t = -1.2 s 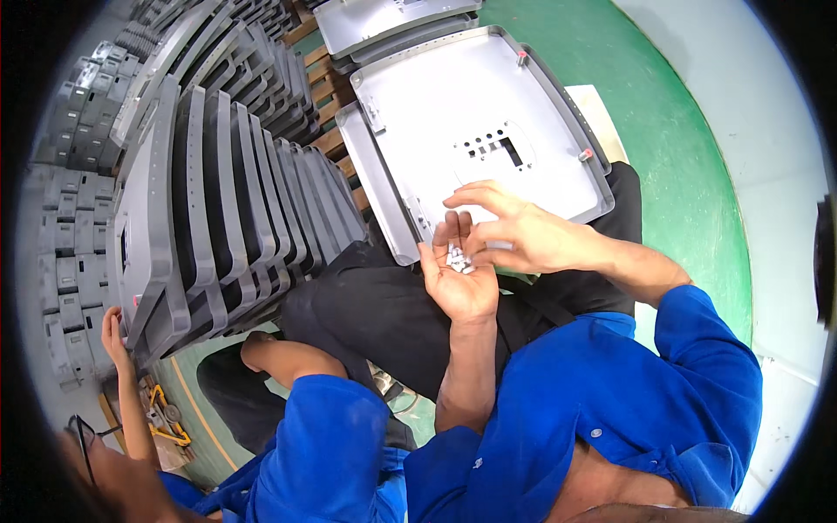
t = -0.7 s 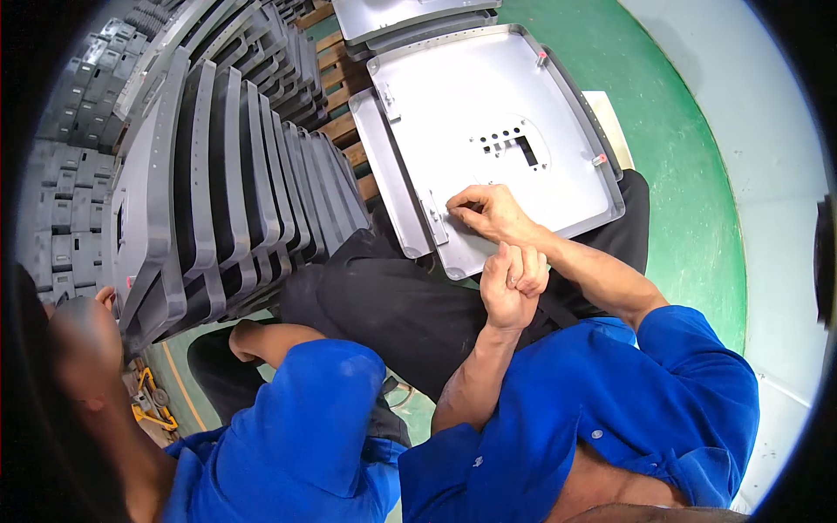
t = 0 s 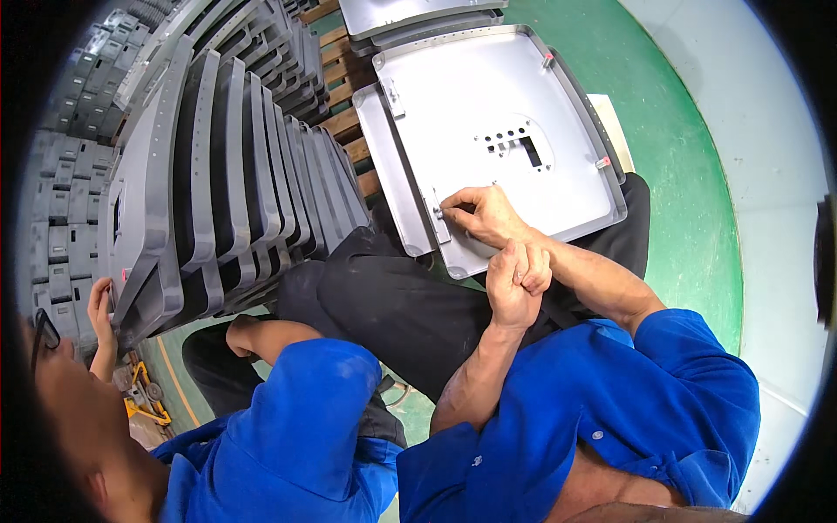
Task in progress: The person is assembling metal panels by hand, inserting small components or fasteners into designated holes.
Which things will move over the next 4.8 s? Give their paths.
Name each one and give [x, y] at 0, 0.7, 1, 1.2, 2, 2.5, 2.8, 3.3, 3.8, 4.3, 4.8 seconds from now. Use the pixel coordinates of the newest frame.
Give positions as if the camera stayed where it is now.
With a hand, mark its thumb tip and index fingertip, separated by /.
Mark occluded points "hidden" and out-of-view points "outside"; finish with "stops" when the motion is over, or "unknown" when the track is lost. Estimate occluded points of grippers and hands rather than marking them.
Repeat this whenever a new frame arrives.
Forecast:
gray metal panel with cutout and red clips: [133, 196] [133, 196] [133, 196] [133, 196] [133, 196] [132, 199] [141, 175] [120, 193] [131, 190] [169, 119] [508, 61]
left hand: [502, 241]/[516, 280] [506, 238]/[518, 278] [505, 237]/[518, 278] [503, 233]/[518, 274] [343, 242]/[371, 244] [242, 316]/[268, 292] [181, 361]/[193, 332] [114, 369]/[124, 327] [94, 307]/[121, 301] [76, 321]/[103, 335] [447, 198]/[440, 236]
right hand: [452, 213]/[446, 208] [457, 227]/[437, 214] [457, 228]/[440, 215] [456, 224]/[449, 218] [188, 122]/[222, 113] [142, 169]/[175, 162] [164, 147]/[179, 141] [134, 135]/[141, 133] [141, 143]/[157, 130] [284, 15]/[272, 11] [656, 99]/[625, 59]

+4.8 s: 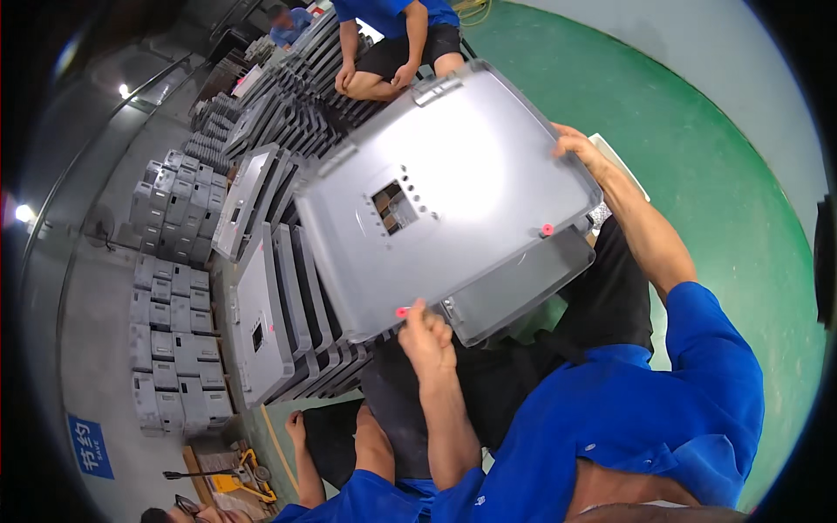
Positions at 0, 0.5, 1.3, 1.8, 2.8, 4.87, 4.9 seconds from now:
gray metal panel with cutout and red clips: [438, 199] [483, 228] [485, 235] [487, 234] [466, 234] stops
left hand: [418, 300]/[419, 321] [470, 307]/[469, 320] [477, 313]/[475, 324] [472, 307]/[482, 318] [464, 262]/[483, 248] [470, 258]/[481, 265] [470, 258]/[481, 265]
right hand: [558, 153]/[530, 132] [568, 190]/[548, 176] [565, 194]/[554, 187] [564, 189]/[557, 177] [489, 280]/[482, 271] [498, 145]/[498, 145] [498, 143]/[497, 143]

